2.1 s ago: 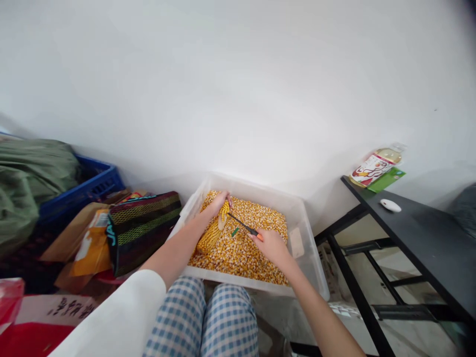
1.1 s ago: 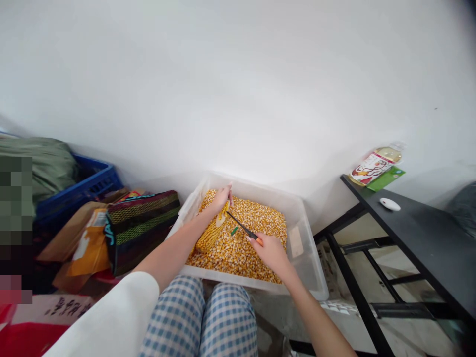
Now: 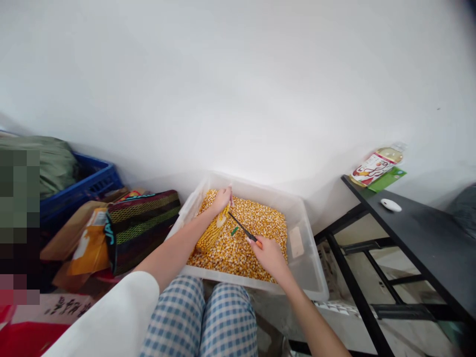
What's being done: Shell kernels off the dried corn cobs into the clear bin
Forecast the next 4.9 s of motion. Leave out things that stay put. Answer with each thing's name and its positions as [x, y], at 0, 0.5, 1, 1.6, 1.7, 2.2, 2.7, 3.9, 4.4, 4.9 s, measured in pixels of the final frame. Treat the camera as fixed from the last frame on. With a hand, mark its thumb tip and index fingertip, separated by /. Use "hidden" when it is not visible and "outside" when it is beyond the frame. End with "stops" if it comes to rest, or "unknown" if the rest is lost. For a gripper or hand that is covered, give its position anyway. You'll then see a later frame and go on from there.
orange and black screwdriver: [253, 238] [253, 238] [252, 234] [261, 229] [257, 228] [253, 229] [255, 227] [252, 238] stops
partly shelled corn cob: [223, 213] [223, 214] [223, 216] [235, 221] [229, 217] [222, 213] [230, 219] [224, 218] stops
left hand: [231, 186]/[232, 200] [233, 188]/[234, 202] [233, 189]/[234, 203] [248, 198]/[243, 212] [245, 195]/[240, 210] [228, 188]/[231, 198] [248, 198]/[243, 213] [242, 198]/[235, 207] [240, 195]/[234, 201] [241, 195]/[235, 201]
right hand: [251, 240]/[253, 248] [251, 241]/[254, 250] [251, 238]/[254, 245] [257, 232]/[267, 239] [256, 232]/[265, 238] [250, 232]/[256, 239] [254, 230]/[260, 231] [250, 240]/[254, 247] stops

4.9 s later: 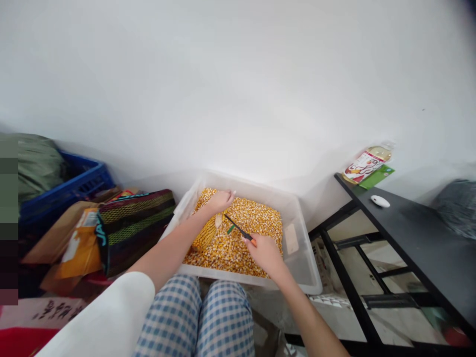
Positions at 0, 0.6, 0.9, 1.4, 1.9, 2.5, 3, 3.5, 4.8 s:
orange and black screwdriver: [248, 236] [249, 233] [250, 233] [249, 235] [249, 236] [250, 229] [247, 230] [245, 229] [242, 222]
right hand: [247, 240]/[251, 246] [247, 237]/[251, 246] [250, 238]/[254, 240] [248, 239]/[250, 245] [248, 240]/[251, 244] [250, 235]/[257, 242] [246, 234]/[251, 237] [244, 233]/[249, 236] [239, 225]/[244, 227]

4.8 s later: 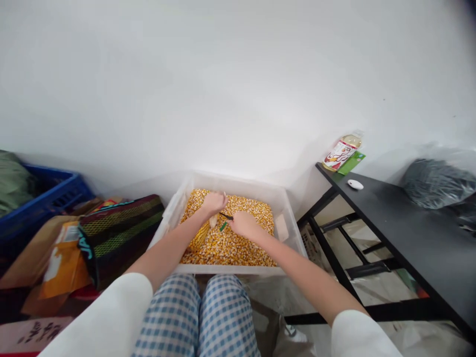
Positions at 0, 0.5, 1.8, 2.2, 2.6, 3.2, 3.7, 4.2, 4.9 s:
orange and black screwdriver: [233, 218] [239, 220] [240, 209] [230, 197] [224, 194] [225, 196] [223, 196] stops
partly shelled corn cob: [213, 217] [213, 215] [215, 218] [213, 212] [210, 207] stops
left hand: [225, 195]/[220, 200] [222, 193]/[218, 198] [234, 198]/[228, 208] [224, 188]/[223, 199] [226, 188]/[224, 196] [219, 189]/[221, 185] [217, 191]/[219, 185] stops
right hand: [229, 221]/[235, 222] [237, 224]/[243, 226] [246, 206]/[246, 204] [232, 184]/[236, 188] [228, 181]/[233, 186] [228, 184]/[231, 189] [224, 187]/[227, 191] [231, 184]/[235, 189] [222, 190]/[225, 193]

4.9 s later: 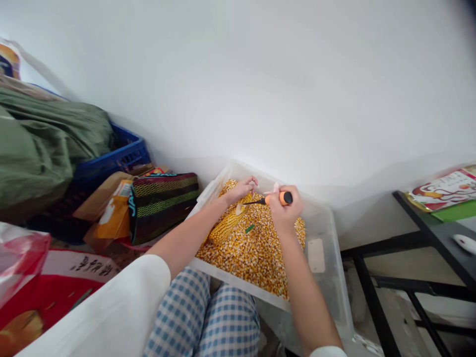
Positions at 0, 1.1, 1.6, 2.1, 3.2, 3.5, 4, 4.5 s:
orange and black screwdriver: [265, 200] [262, 203] [267, 198] [263, 203] [261, 204] [271, 198] [295, 197] [306, 197]
left hand: [255, 190]/[258, 186] [253, 190]/[257, 186] [258, 193]/[261, 191] [253, 189]/[255, 186] [261, 196]/[263, 193] [253, 185]/[254, 184] [261, 203]/[260, 197] unknown
right hand: [268, 192]/[271, 197] [266, 194]/[269, 198] [276, 183]/[279, 191] [268, 195]/[271, 198] [271, 186]/[274, 194] [285, 186]/[286, 193] [320, 185]/[316, 193] [333, 187]/[328, 193]

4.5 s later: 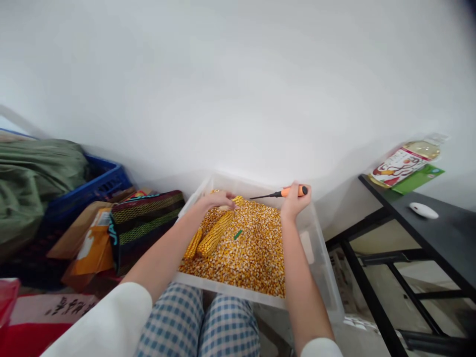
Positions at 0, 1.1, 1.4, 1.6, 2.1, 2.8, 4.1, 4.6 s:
orange and black screwdriver: [278, 194] [257, 202] [249, 203] [244, 205] [240, 207] [238, 208] [247, 201] [238, 208]
right hand: [298, 182]/[296, 188] [268, 187]/[268, 192] [261, 189]/[262, 194] [254, 192]/[256, 197] [248, 195]/[250, 199] [244, 198]/[248, 200] [255, 185]/[257, 190] [244, 196]/[248, 199]

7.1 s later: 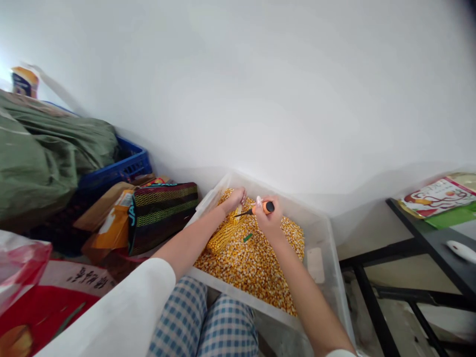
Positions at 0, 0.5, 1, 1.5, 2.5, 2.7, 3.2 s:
orange and black screwdriver: [252, 210] [243, 208] [250, 204] [262, 201] [261, 203] [257, 205] [255, 207]
right hand: [257, 206]/[262, 203] [240, 201]/[245, 200] [253, 192]/[258, 194] [273, 185]/[275, 191] [271, 187]/[273, 192] [268, 187]/[271, 192] [265, 189]/[269, 194]

